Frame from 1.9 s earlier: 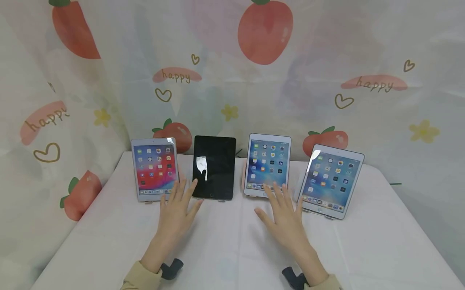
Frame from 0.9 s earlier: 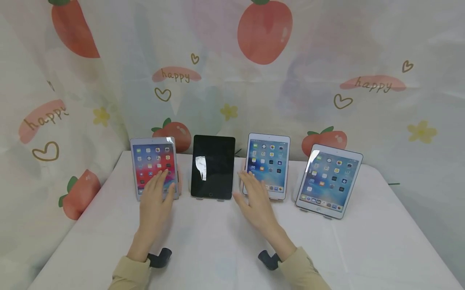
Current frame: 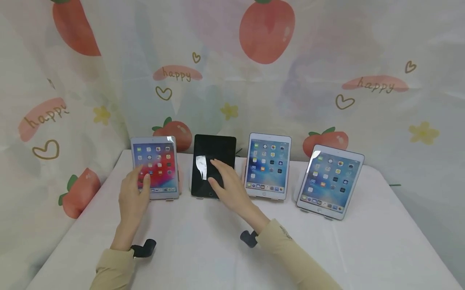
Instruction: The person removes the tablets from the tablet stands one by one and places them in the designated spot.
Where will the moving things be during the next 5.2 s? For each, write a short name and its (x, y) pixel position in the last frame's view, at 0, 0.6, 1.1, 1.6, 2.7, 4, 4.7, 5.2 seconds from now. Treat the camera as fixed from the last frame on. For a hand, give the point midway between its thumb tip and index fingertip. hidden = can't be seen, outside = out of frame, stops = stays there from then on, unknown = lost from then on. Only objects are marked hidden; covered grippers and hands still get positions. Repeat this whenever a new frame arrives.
white tablet with red wallpaper: (155, 168) (155, 168) (155, 168) (155, 168) (155, 167) (155, 168) (152, 175) (154, 187)
left hand: (155, 171) (145, 163) (137, 156) (136, 151) (140, 149) (139, 151) (135, 156) (135, 167)
right hand: (218, 169) (204, 160) (194, 154) (187, 151) (184, 145) (183, 147) (184, 153) (186, 163)

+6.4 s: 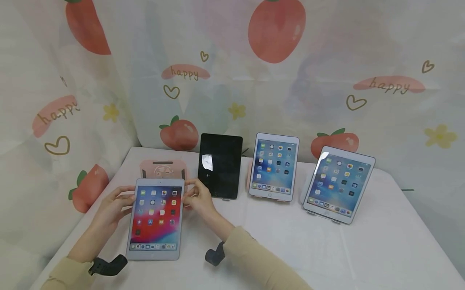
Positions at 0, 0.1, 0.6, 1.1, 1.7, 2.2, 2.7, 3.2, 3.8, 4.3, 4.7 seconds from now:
white tablet with red wallpaper: (157, 217) (157, 218) (156, 226) (155, 232) (155, 234) stops
left hand: (147, 191) (146, 192) (147, 200) (150, 206) (150, 209) (149, 211) (149, 211) (149, 209) (166, 190) (183, 175) (193, 171)
right hand: (191, 191) (191, 192) (191, 199) (192, 206) (192, 207) (189, 208) (190, 210) (192, 211) (196, 197) (210, 180) (227, 172)

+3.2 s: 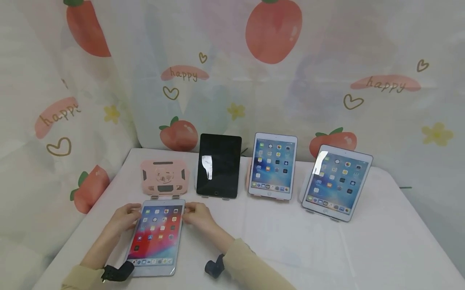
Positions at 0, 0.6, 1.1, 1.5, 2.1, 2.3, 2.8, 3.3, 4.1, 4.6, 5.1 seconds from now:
black tablet: (219, 165) (219, 165) (219, 165) (219, 165) (219, 165) (219, 165) (219, 165) (219, 166) (219, 166) (218, 166) (216, 177)
left hand: (150, 208) (166, 190) (183, 175) (193, 171) (201, 158) (203, 153) (206, 144) (208, 144) (208, 145) (207, 145) (203, 154)
right hand: (193, 211) (196, 197) (210, 180) (226, 171) (249, 161) (251, 159) (252, 152) (249, 149) (249, 148) (250, 149) (248, 157)

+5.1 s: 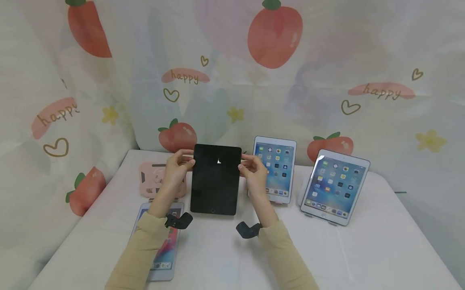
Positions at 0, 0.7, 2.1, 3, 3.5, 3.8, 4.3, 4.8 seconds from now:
black tablet: (216, 180) (214, 204) (211, 228) (208, 237) stops
left hand: (203, 156) (200, 178) (200, 198) (199, 206) stops
right hand: (248, 160) (248, 181) (245, 204) (242, 212) stops

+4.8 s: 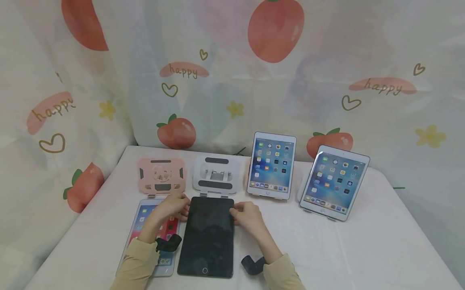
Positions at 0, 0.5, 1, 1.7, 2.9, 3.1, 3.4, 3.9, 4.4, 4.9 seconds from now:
left hand: (199, 203) (200, 202) (207, 198) (230, 189) (254, 155) (256, 149) (259, 142) stops
right hand: (240, 208) (241, 207) (249, 201) (270, 191) (302, 155) (305, 151) (306, 146) stops

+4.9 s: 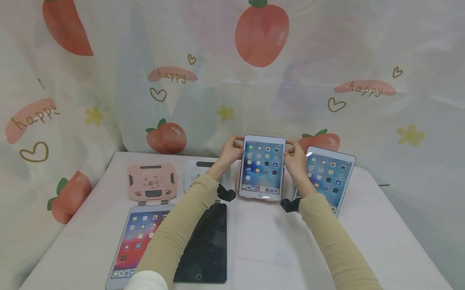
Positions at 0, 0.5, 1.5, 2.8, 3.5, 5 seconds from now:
white tablet with blue wallpaper: (262, 168) (263, 167) (265, 174) (266, 217) (263, 230) (261, 241)
left hand: (252, 144) (252, 143) (254, 148) (250, 186) (249, 198) (246, 210)
right hand: (294, 145) (295, 145) (299, 151) (302, 189) (298, 200) (290, 212)

